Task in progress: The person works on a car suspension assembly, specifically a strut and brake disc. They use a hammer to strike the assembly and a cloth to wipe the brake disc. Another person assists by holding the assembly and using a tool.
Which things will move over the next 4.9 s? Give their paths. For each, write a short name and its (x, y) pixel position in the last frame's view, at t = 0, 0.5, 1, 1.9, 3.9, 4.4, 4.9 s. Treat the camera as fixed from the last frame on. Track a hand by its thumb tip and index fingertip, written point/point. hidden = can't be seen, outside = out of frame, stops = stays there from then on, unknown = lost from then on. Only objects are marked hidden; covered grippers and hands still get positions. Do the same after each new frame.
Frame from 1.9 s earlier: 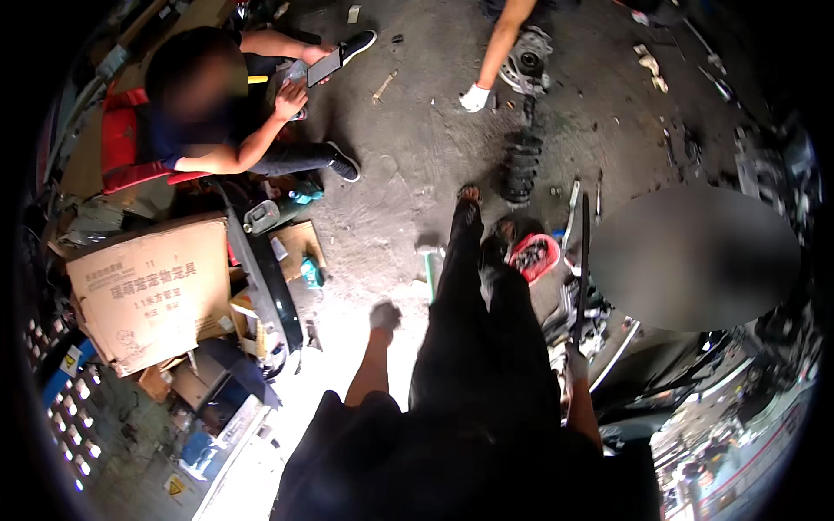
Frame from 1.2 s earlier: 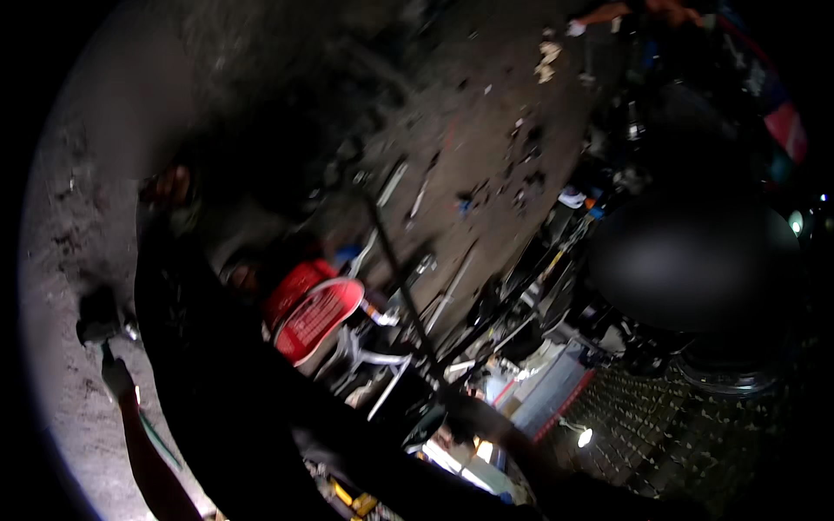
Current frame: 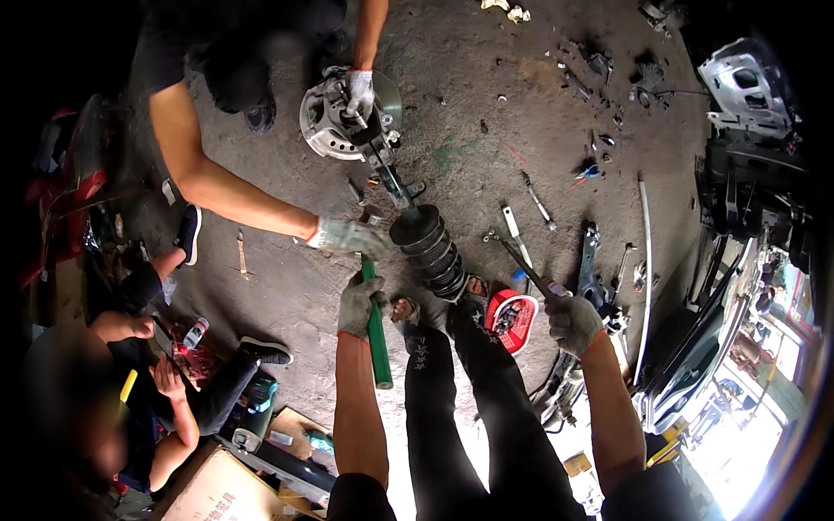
green-handled hammer: (374, 313) (415, 17) stops
long flat metal bar: (532, 275) (543, 267) (548, 276) (538, 317) (547, 265) stops
strut with coil spring: (424, 238) (424, 238) (424, 238) (413, 214) (425, 205) (429, 206) (425, 213)
brake disc with steering knuckle: (347, 115) (347, 115) (347, 115) (347, 115) (359, 101) (360, 104) (357, 107)
left hand: (377, 276)/(375, 269) (239, 270)/(251, 245) (445, 344)/(445, 347) (448, 282)/(428, 257) (460, 272)/(448, 265) stops
right hand: (553, 304)/(555, 305) (549, 306)/(554, 312) (561, 311)/(566, 315) (535, 370)/(538, 370) (463, 273)/(464, 257) (468, 270)/(469, 257) (464, 278)/(469, 264)

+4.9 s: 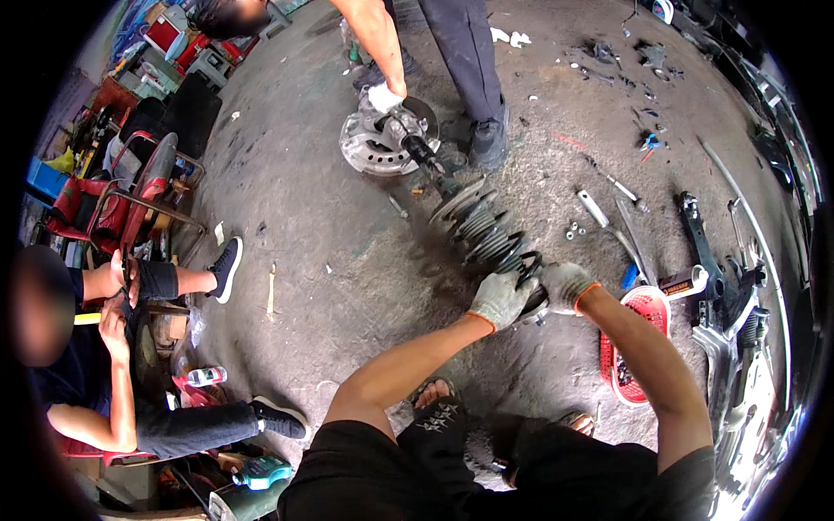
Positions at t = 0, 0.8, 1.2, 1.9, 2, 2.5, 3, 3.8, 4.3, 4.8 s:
strut with coil spring: (472, 221) (478, 217) (480, 223) (462, 202) (464, 193) (437, 189) (455, 175) (474, 165) (478, 170) (476, 183)
brake disc with steering knuckle: (387, 137) (394, 137) (385, 136) (384, 137) (387, 136) (387, 134) (395, 151) stops
left hand: (535, 280)/(517, 283) (514, 284)/(500, 285) (506, 284)/(482, 286) (514, 320)/(526, 307) (512, 322)/(529, 310) (506, 336)/(512, 335) (336, 136)/(328, 146) (349, 148)/(346, 150) stops
right hand: (541, 302)/(544, 284) (527, 301)/(525, 287) (529, 264)/(523, 251) (514, 275)/(517, 267) (519, 259)/(521, 255) (499, 257)/(497, 261) (518, 227)/(505, 223) (518, 258)/(517, 258) (514, 268)/(514, 266) (509, 277)/(509, 270)

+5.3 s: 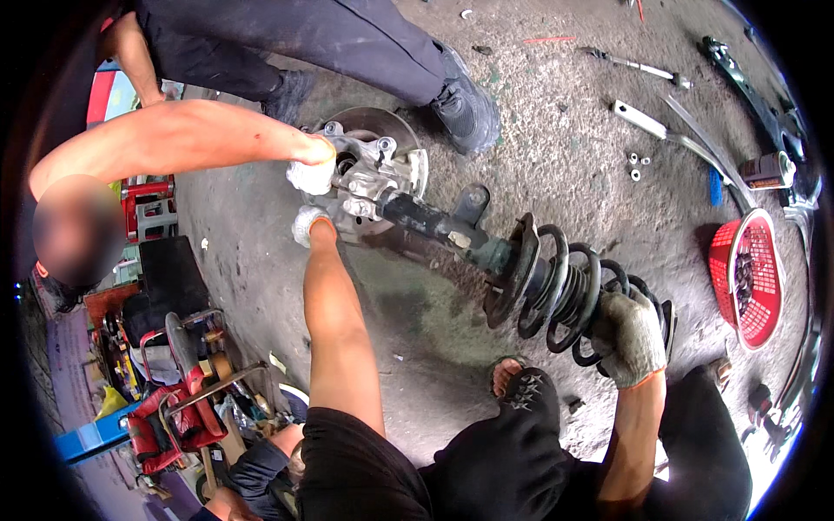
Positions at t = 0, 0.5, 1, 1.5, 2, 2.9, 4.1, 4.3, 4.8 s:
right hand: (604, 299)/(599, 292) (597, 319)/(596, 308) (600, 325)/(598, 313) (607, 311)/(602, 301) (607, 314)/(602, 306) (604, 328)/(604, 320) (599, 339)/(601, 327) (602, 323)/(601, 309) (607, 314)/(603, 299)

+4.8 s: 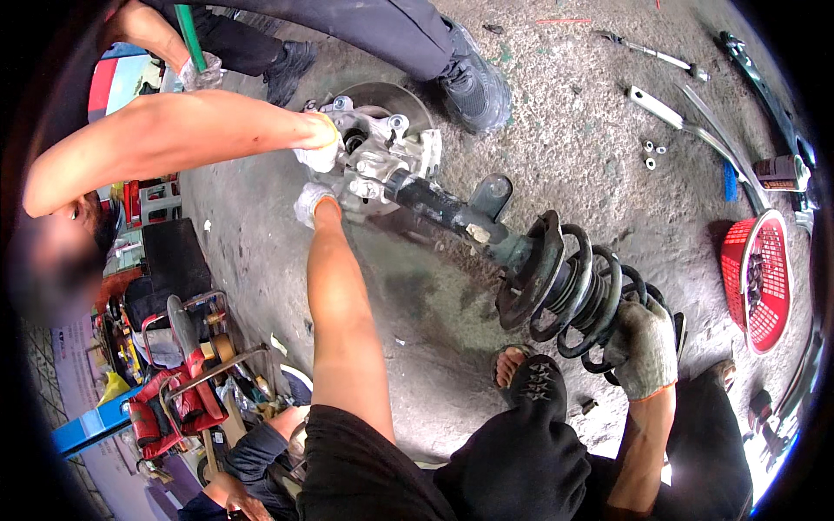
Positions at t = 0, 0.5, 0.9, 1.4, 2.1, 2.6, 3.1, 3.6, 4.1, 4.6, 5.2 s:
brake disc with steering knuckle: (374, 150) (377, 147) (383, 145) (375, 145) (377, 149) (367, 151) (391, 139) (370, 146) (375, 148) (375, 148) (363, 156)
left hand: (314, 190)/(310, 193) (317, 187)/(313, 190) (322, 182)/(319, 188) (303, 190)/(300, 196) (304, 193)/(300, 199) (307, 194)/(303, 200) (330, 177)/(325, 181) (320, 190)/(315, 196) (317, 191)/(313, 194) (315, 190)/(311, 194) (308, 198)/(302, 202)
right hand: (617, 308)/(613, 291) (624, 307)/(616, 294) (621, 305)/(617, 291) (612, 316)/(611, 307) (597, 320)/(595, 317) (595, 314)/(595, 308) (622, 312)/(616, 293) (616, 316)/(611, 302) (618, 315)/(614, 303) (617, 324)/(616, 312) (613, 316)/(606, 300)

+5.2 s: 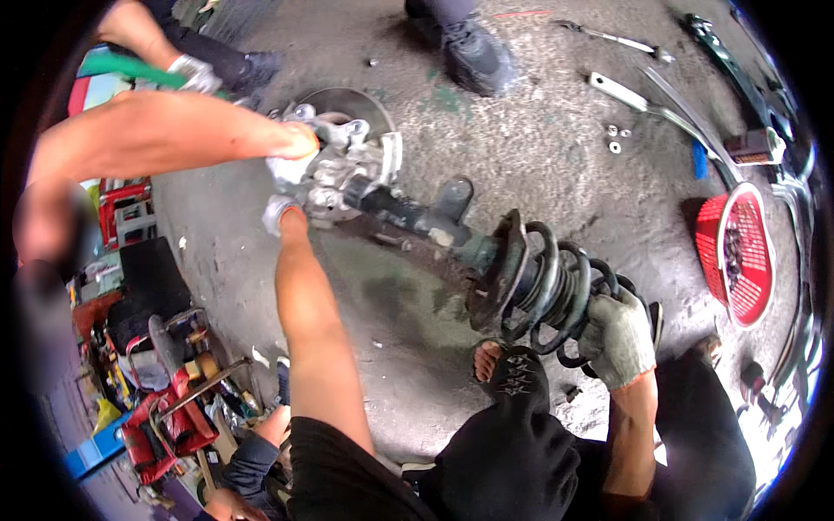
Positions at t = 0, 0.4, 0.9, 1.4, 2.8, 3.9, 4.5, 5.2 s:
strut with coil spring: (508, 274) (509, 273) (518, 270) (515, 274) (522, 281) (527, 275) stops
brake disc with steering knuckle: (339, 156) (362, 154) (367, 147) (371, 139) (370, 149) (423, 144) (366, 131) (364, 142)
left hand: (287, 200)/(282, 205) (285, 195)/(283, 201) (284, 190)/(283, 195) (283, 177)/(280, 181) (293, 182)/(289, 178) (273, 173)/(271, 171) (291, 186)/(285, 187) (293, 191)/(281, 200)
right hand: (591, 301)/(583, 286) (581, 319)/(585, 312) (590, 304)/(595, 299) (582, 332)/(584, 327) (596, 328)/(594, 313) (600, 318)/(600, 312) (632, 277)/(617, 294) (611, 291)/(606, 300)

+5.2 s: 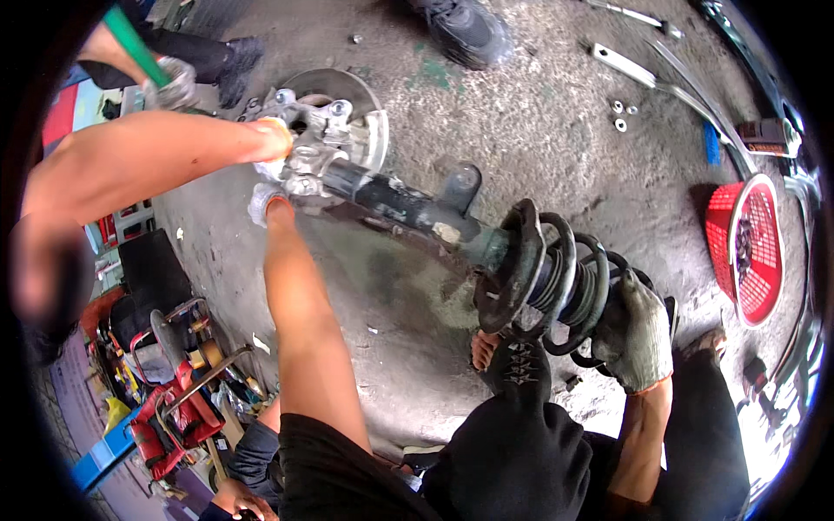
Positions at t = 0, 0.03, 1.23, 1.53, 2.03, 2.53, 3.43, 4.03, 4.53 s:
strut with coil spring: (521, 267) (521, 272) (526, 271) (524, 270) (582, 287) (582, 279) (577, 268) (580, 252) (589, 253)
left hand: (273, 183)/(262, 193) (277, 181)/(266, 192) (277, 189)/(270, 188) (266, 183)/(264, 178) (264, 194)/(261, 190) (279, 206)/(290, 206) (511, 236)/(522, 230) (544, 281)/(537, 257) (561, 268)/(540, 248)
right hand: (611, 288)/(605, 296) (610, 291)/(605, 299) (609, 296)/(603, 291) (610, 295)/(605, 286) (654, 293)/(649, 286) (667, 286)/(667, 303) (658, 272)/(661, 282) (656, 251)/(661, 246) (672, 259)/(675, 254)

